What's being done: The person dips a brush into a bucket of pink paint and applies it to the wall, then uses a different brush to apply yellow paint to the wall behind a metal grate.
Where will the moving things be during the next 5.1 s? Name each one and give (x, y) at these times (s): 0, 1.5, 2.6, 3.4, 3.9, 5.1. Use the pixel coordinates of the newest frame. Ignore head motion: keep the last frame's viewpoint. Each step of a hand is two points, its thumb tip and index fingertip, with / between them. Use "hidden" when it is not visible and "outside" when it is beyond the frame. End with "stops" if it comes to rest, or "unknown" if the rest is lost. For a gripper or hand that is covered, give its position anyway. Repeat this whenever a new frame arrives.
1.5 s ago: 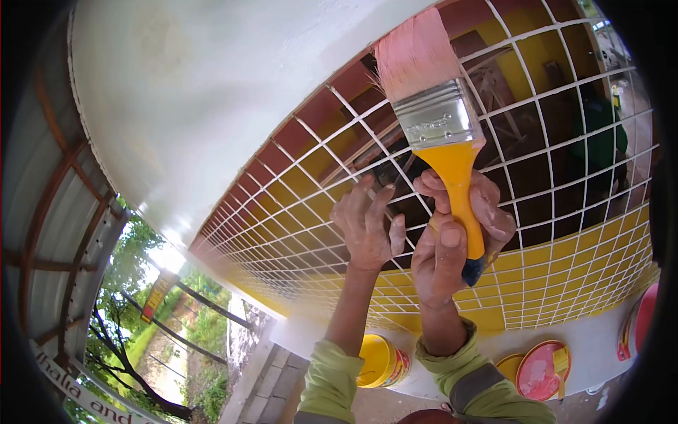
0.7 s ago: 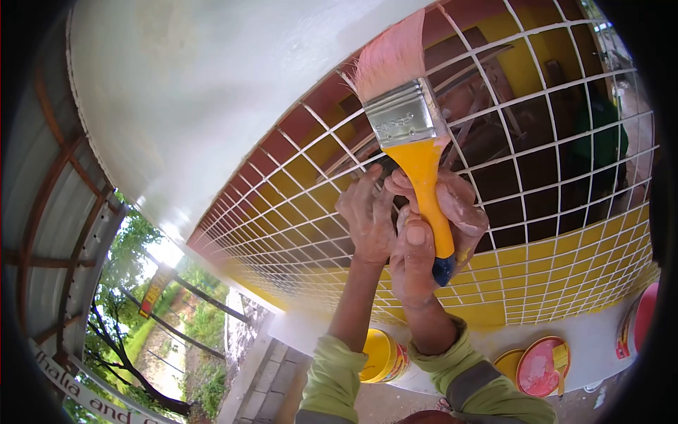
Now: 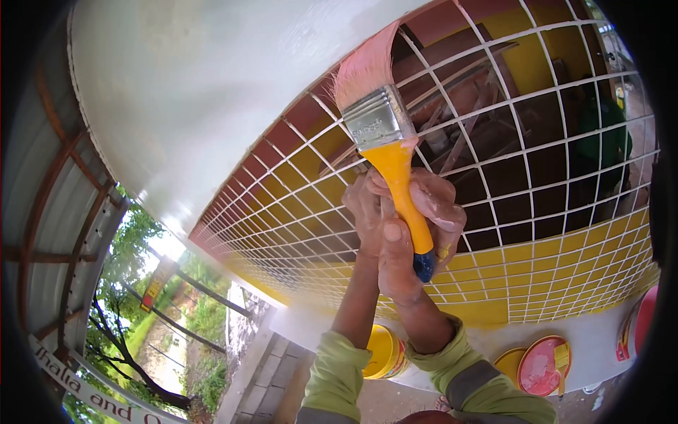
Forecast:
wide paintbrush with yellow handle and pink bristles: (385, 146) (404, 155) (431, 96) (441, 143) (427, 108) (478, 78)
left hand: (410, 197)/(401, 179) (416, 197)/(397, 170) stops
right hand: (386, 224)/(419, 194) (455, 209)/(457, 171) (516, 157)/(483, 113) (511, 187)/(496, 144) (494, 154)/(487, 118) (551, 139)/(529, 99)

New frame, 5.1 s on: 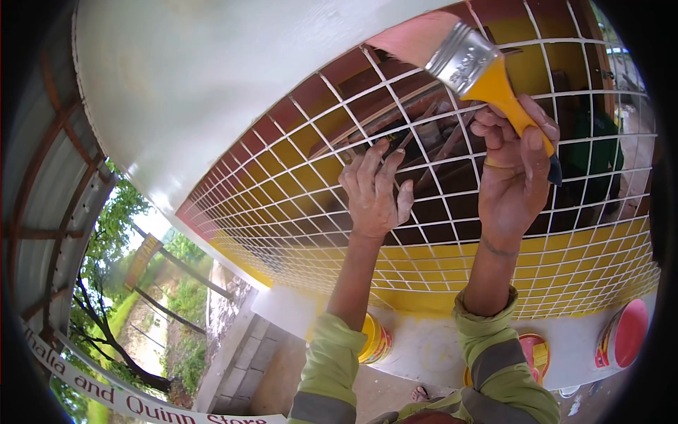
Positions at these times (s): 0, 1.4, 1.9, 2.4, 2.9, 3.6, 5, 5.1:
wide paintbrush with yellow handle and pink bristles: (482, 76) (473, 97) (492, 77) (510, 73) (532, 69) (526, 94) (583, 189) (615, 232)
right hand: (544, 138)/(527, 101) (529, 151)/(525, 119) (557, 142)/(544, 103) (565, 137)/(552, 100) (586, 138)/(566, 96) (547, 174)/(551, 140) (584, 263)/(600, 234) (630, 296)/(624, 259)

